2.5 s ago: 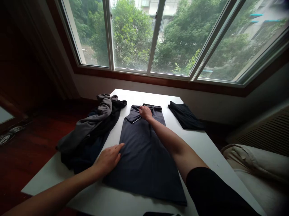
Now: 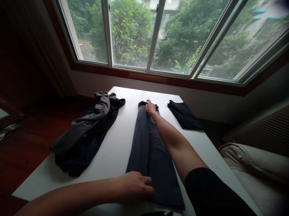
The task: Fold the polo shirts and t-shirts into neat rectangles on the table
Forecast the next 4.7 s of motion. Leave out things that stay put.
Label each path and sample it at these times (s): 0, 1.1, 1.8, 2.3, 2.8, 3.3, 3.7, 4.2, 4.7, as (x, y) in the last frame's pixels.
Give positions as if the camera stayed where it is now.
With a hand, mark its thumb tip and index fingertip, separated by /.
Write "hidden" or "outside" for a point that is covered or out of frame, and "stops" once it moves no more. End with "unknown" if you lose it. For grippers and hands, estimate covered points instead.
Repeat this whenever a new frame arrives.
left hand: (146, 198)/(154, 198) (156, 209)/(168, 193) (158, 201)/(165, 177) (160, 213)/(172, 197) (160, 213)/(172, 204) (160, 215)/(172, 204) outside/(156, 212) (165, 213)/(175, 207) (164, 213)/(177, 207)
right hand: (147, 105)/(148, 102) (137, 112)/(137, 109) (149, 112)/(148, 111) (147, 111)/(149, 107) (155, 111)/(155, 108) (156, 111)/(156, 107) (163, 112)/(161, 109) (161, 113)/(160, 112) (163, 109)/(161, 109)

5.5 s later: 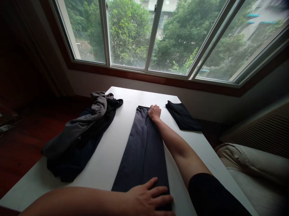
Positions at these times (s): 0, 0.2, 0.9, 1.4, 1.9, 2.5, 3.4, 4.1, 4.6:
dark grey polo shirt: (144, 150) (145, 151) (145, 152) (145, 152) (145, 134) (148, 143) (147, 142) (156, 172) (156, 191)
left hand: outside/(176, 215) outside/(176, 214) outside/(171, 202) (143, 209)/(156, 185) (146, 168)/(154, 155) (132, 185)/(147, 180) (120, 175)/(132, 172) outside (131, 143)/(135, 147)
right hand: (150, 109)/(150, 108) (139, 108)/(140, 106) (140, 106)/(140, 106) (147, 135)/(146, 128) (147, 124)/(146, 117) (164, 207)/(153, 187) (169, 193)/(160, 180) outside (199, 159)/(183, 153)

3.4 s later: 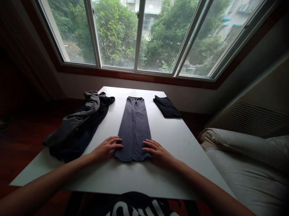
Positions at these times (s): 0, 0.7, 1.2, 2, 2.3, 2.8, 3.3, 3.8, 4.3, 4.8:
dark grey polo shirt: (134, 125) (137, 136) (137, 146) (134, 140) (133, 138) (133, 132) (134, 131) (141, 127) stops
left hand: (114, 151)/(123, 148) (120, 171)/(123, 174) (118, 119)/(123, 123) (125, 123)/(126, 116) (133, 130)/(133, 123) (127, 118)/(124, 113) (126, 121)/(126, 116) (145, 134)/(145, 125) (157, 164)/(166, 155) (148, 148)/(154, 141)
right hand: (152, 158)/(144, 149) (157, 176)/(149, 176) (163, 123)/(155, 123) (143, 119)/(143, 114) (134, 126)/(134, 120) (141, 119)/(144, 114) (130, 127)/(129, 120) (142, 119)/(142, 115) (153, 115)/(151, 113) (144, 119)/(141, 116)

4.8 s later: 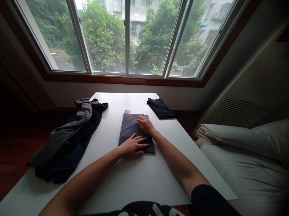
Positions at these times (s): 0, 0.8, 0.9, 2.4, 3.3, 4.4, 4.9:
left hand: (144, 153)/(150, 146) (144, 159)/(151, 161) (144, 161)/(151, 162) (120, 126)/(121, 126) (127, 137)/(130, 137) (135, 142)/(130, 145) (123, 127)/(122, 129)
right hand: (138, 123)/(135, 120) (134, 127)/(132, 121) (136, 124)/(137, 119) (135, 127)/(133, 123) (139, 124)/(137, 120) stops

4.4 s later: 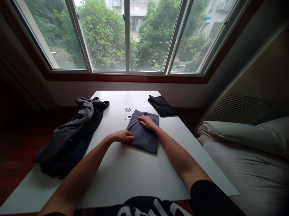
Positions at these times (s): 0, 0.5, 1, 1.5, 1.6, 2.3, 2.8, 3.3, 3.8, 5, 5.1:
dark grey polo shirt: (143, 131) (142, 131) (142, 131) (144, 131) (144, 131) (150, 151) stops
left hand: (136, 140)/(131, 143) (124, 124)/(123, 127) (148, 150)/(148, 138) (139, 137)/(140, 134) (138, 137)/(137, 135) (147, 164)/(144, 161) stops
right hand: (140, 122)/(138, 118) (140, 122)/(138, 118) (140, 122)/(138, 118) (140, 122)/(138, 118) (140, 122)/(138, 118) (135, 122)/(134, 119) (136, 123)/(135, 123) (135, 130)/(133, 126) (132, 128)/(133, 127) stops

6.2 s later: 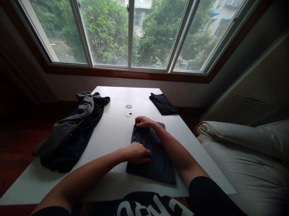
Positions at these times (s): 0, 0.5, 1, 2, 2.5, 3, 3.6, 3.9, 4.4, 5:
dark grey polo shirt: (151, 149) (151, 149) (151, 149) (151, 149) (151, 149) (150, 147) (149, 146) (149, 145) (163, 144) (178, 74)
left hand: (149, 161)/(145, 159) (149, 161)/(145, 159) (149, 162)/(145, 159) (149, 161)/(145, 159) (149, 161)/(145, 158) (144, 159)/(151, 148) (130, 168)/(139, 166) (133, 163)/(138, 163) (152, 133)/(154, 132) (167, 64)/(165, 65)
right hand: (137, 126)/(136, 124) (141, 120)/(140, 121) (144, 131)/(147, 129) (140, 114)/(141, 116) (133, 121)/(132, 121) (150, 127)/(148, 127) (173, 177)/(162, 170) (171, 170)/(161, 162) (196, 143)/(191, 144) unknown

